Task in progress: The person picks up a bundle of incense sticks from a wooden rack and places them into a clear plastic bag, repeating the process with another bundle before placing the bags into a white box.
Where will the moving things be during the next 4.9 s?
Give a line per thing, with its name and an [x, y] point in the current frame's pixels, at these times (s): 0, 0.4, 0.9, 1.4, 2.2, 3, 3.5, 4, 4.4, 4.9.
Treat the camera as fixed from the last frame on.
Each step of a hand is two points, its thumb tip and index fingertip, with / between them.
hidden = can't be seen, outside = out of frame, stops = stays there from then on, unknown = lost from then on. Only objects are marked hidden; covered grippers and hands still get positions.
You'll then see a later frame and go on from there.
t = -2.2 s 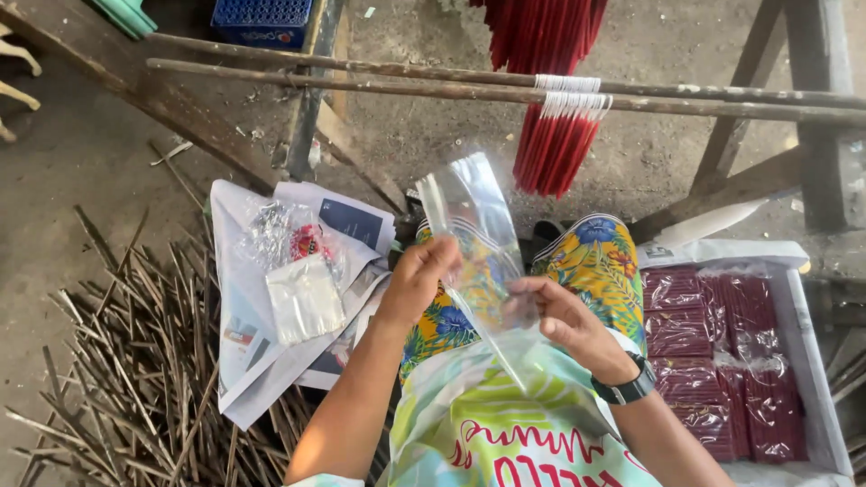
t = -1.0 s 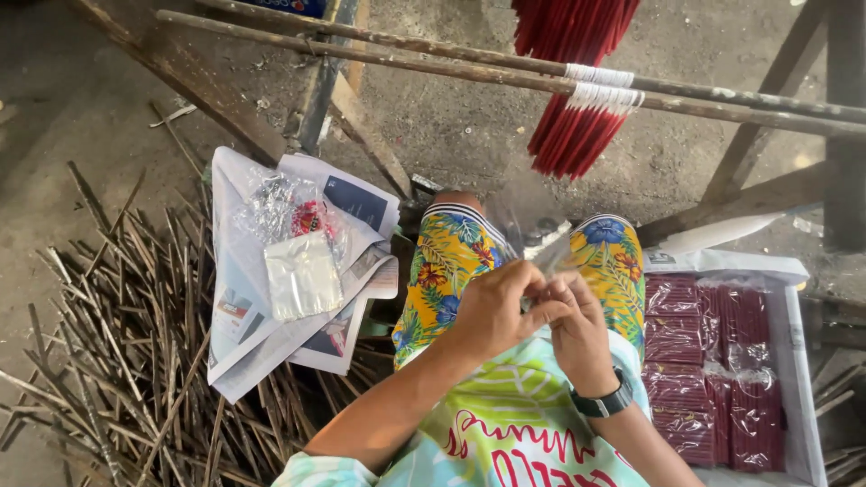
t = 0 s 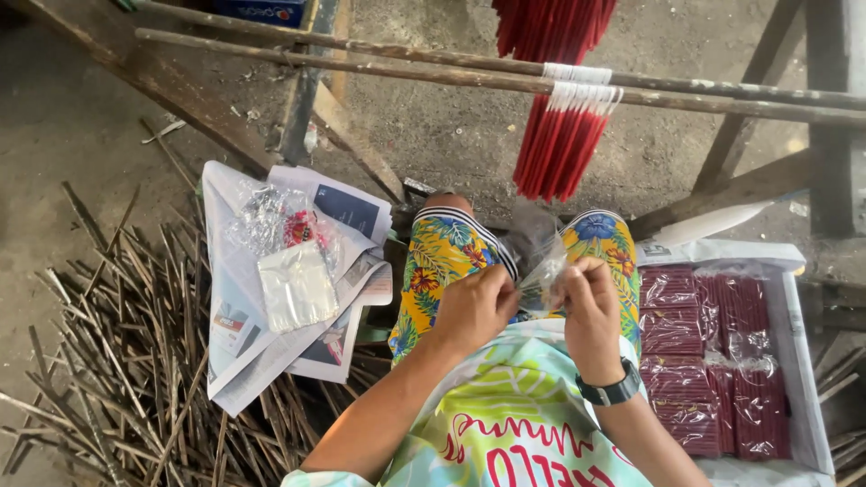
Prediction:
clear plastic bag: [537, 260] [528, 269] [524, 274] [525, 273] [520, 283] [526, 276] [534, 274] [526, 267] [532, 258] [536, 236]
bundle of red sticks: [560, 145] [560, 145] [590, 127] [590, 148] [595, 181] [590, 150] [582, 151] [584, 145] [580, 143] [589, 120]
left hand: [517, 291]/[503, 293] [505, 246]/[500, 244] [581, 115]/[569, 127] [604, 163]/[599, 167] [603, 206]/[613, 197] [597, 192]/[591, 177] [593, 190]/[587, 178] [594, 189]/[586, 174] [545, 185]/[567, 188] [523, 195]/[526, 191]
right hand: [572, 272]/[572, 275] [560, 282]/[566, 277] [551, 289]/[559, 283] [553, 283]/[557, 282] [554, 262]/[546, 276] [550, 263]/[555, 258] [571, 255]/[570, 257] [568, 246]/[563, 247] [576, 229]/[574, 232] [573, 218]/[575, 215]

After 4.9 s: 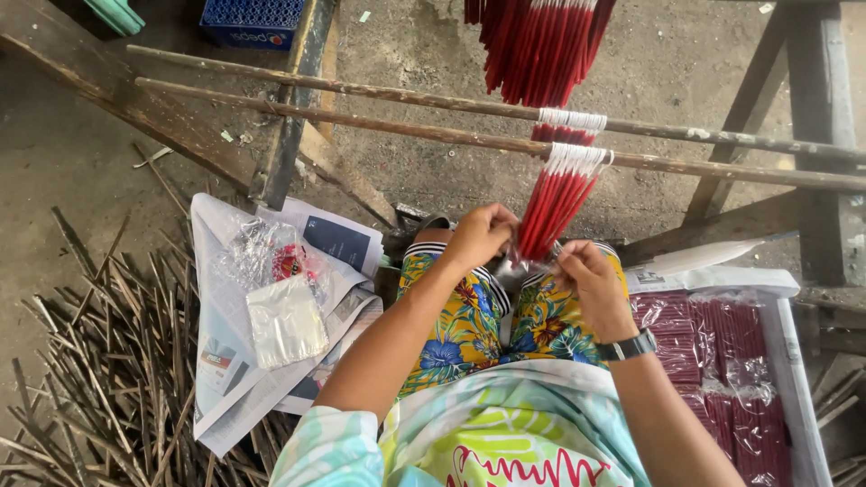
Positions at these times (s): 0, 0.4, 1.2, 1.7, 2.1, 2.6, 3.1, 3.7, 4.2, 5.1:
clear plastic bag: [528, 271] [521, 264] [537, 263] [556, 244] [546, 254] [547, 256] [534, 268] [526, 268] [526, 271] [530, 230]
bundle of red sticks: [558, 203] [558, 203] [558, 203] [558, 203] [558, 203] [558, 203] [558, 203] [558, 203] [558, 203] [568, 176]
bundle of red sticks: [563, 131] [563, 131] [537, 164] [510, 197] [525, 219] [521, 197] [525, 182] [517, 183] [511, 181] [520, 190]
left hand: [513, 229]/[517, 225] [526, 232]/[528, 228] [603, 153]/[603, 114] [545, 189]/[538, 192] [542, 215]/[549, 221] [543, 191]/[534, 176] [541, 164]/[522, 157] [533, 166]/[509, 152] [542, 175]/[516, 159] [472, 152]/[468, 93]
right hand: [565, 254]/[567, 250] [548, 250]/[550, 226] [554, 263]/[554, 245] [557, 256]/[561, 251] [538, 265]/[544, 261] [537, 272]/[537, 269] [532, 273]/[525, 247] [530, 282]/[522, 255] [537, 264]/[530, 258] [543, 200]/[544, 197]

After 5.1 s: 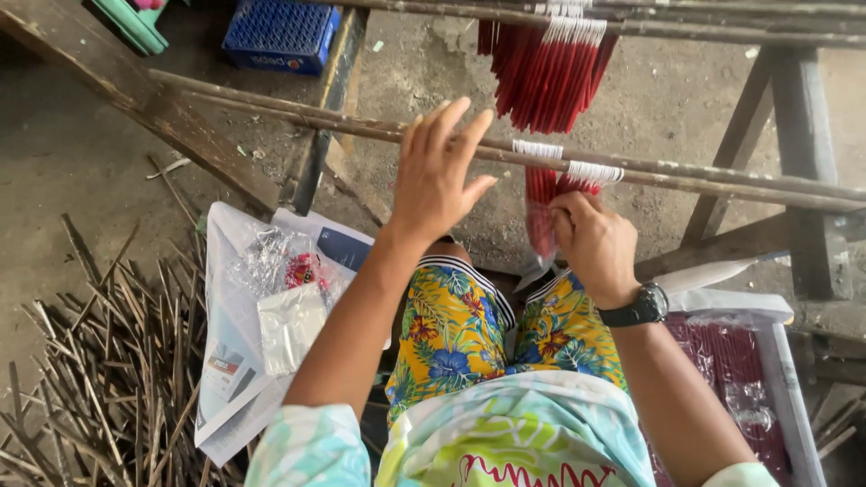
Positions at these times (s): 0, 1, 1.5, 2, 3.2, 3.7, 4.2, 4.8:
clear plastic bag: [540, 243] outside hidden hidden [528, 425] [540, 431] [532, 468] [545, 420]
bundle of red sticks: [585, 185] outside hidden hidden [522, 484] outside outside [555, 482]
bundle of red sticks: [541, 196] [530, 484] hidden hidden [520, 417] [536, 417] [520, 450] [553, 393]
long wooden rod: [514, 157] [467, 436] [424, 461] [448, 484] [523, 449] [562, 443] [397, 455] [232, 403]
long wooden rod: [503, 145] [428, 464] [380, 485] outside hidden hidden hidden hidden
left hand: [489, 168]/[490, 115] [428, 409]/[406, 390] [420, 447]/[412, 435] outside/[418, 447] unknown
right hand: [552, 216]/[553, 213] outside [484, 471]/[482, 451] [491, 486]/[493, 471] [559, 408]/[562, 401] [552, 397]/[548, 379] [541, 442]/[504, 422] [566, 432]/[567, 400]

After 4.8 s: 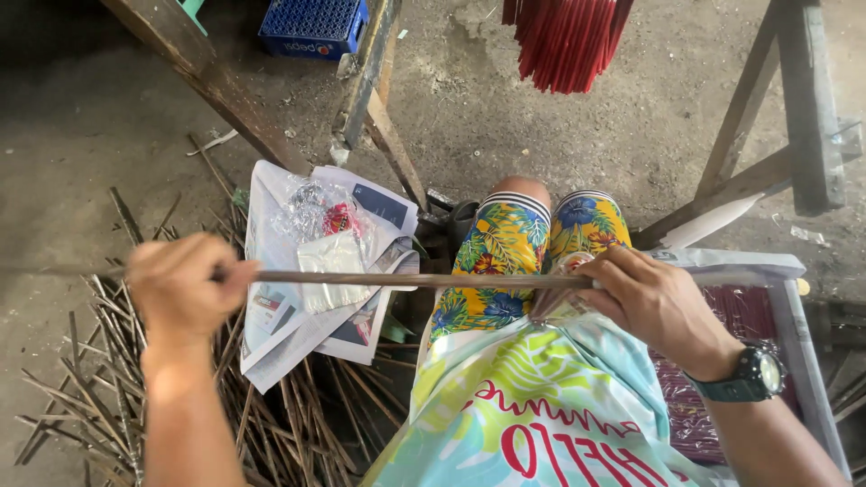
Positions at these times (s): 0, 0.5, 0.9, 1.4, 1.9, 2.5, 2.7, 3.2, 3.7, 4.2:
clear plastic bag: [562, 291] [560, 287] [564, 279] [587, 283] [578, 302] [525, 260] [531, 257] [546, 275] [533, 262] [538, 266]
bundle of red sticks: [571, 279] [563, 283] [564, 279] [590, 279] [578, 305] [535, 283] [540, 280] [545, 288] [534, 281] [537, 285]
bundle of red sticks: [568, 268] [555, 277] [555, 272] [577, 273] [572, 298] [531, 270] [536, 267] [543, 277] [530, 268] [535, 272]
long wooden rod: [298, 277] [158, 310] hidden hidden hidden hidden hidden hidden hidden hidden
left hand: [243, 263]/[223, 282] outside/[25, 459] [380, 278]/[373, 273] [552, 292]/[550, 285] [562, 242]/[560, 252] [547, 253]/[531, 242] [546, 264]/[516, 256] [540, 249]/[530, 260] [539, 265]/[510, 265] [535, 277]/[517, 245]
right hand: [579, 298]/[581, 274] [590, 280]/[578, 254] [595, 273]/[583, 249] [627, 268]/[613, 248] [592, 305]/[565, 269] [536, 271]/[535, 272] [549, 269]/[543, 263] [580, 261]/[568, 254] [539, 274]/[535, 273] [529, 281]/[532, 270]

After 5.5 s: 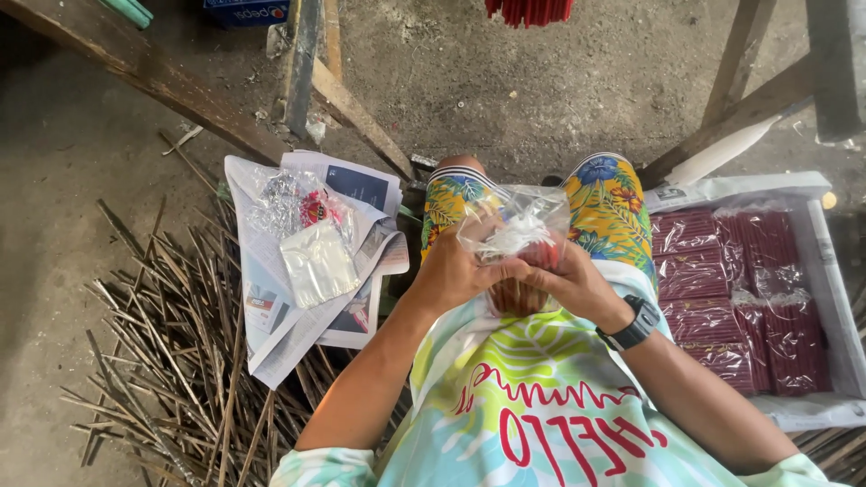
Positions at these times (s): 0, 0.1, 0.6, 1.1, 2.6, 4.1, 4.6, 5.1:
clear plastic bag: [518, 250] [541, 241] outside [833, 381] [791, 342] [788, 305] hidden hidden
bundle of red sticks: [521, 268] [538, 258] outside [832, 382] [789, 339] [788, 306] hidden hidden
bundle of red sticks: [518, 257] [535, 247] outside [830, 371] [788, 332] [789, 303] hidden hidden
left hand: [526, 266]/[507, 226] [518, 269]/[504, 215] [510, 268]/[501, 230] [536, 256]/[524, 226] [532, 184]/[519, 175] [524, 154]/[514, 153] [518, 153]/[507, 149] [520, 161]/[507, 158]
right hand: [514, 275]/[517, 268] [524, 272]/[525, 266] outside outside/[852, 366] [838, 342]/[834, 351] [756, 277]/[754, 273] unknown

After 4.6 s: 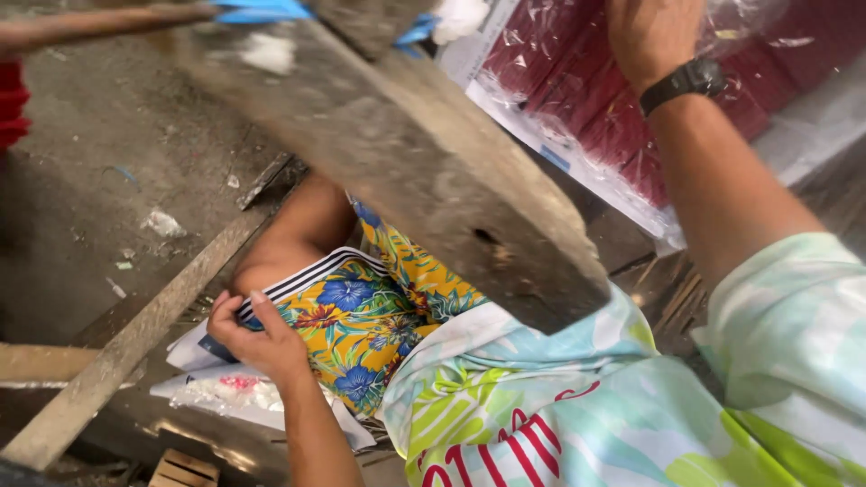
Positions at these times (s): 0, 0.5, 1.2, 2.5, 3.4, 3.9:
clear plastic bag: hidden hidden [708, 4] outside outside outside
left hand: [251, 295]/[239, 302] [263, 303]/[251, 309] [252, 322]/[241, 324] [237, 307]/[229, 311] [69, 409]/[25, 416] outside

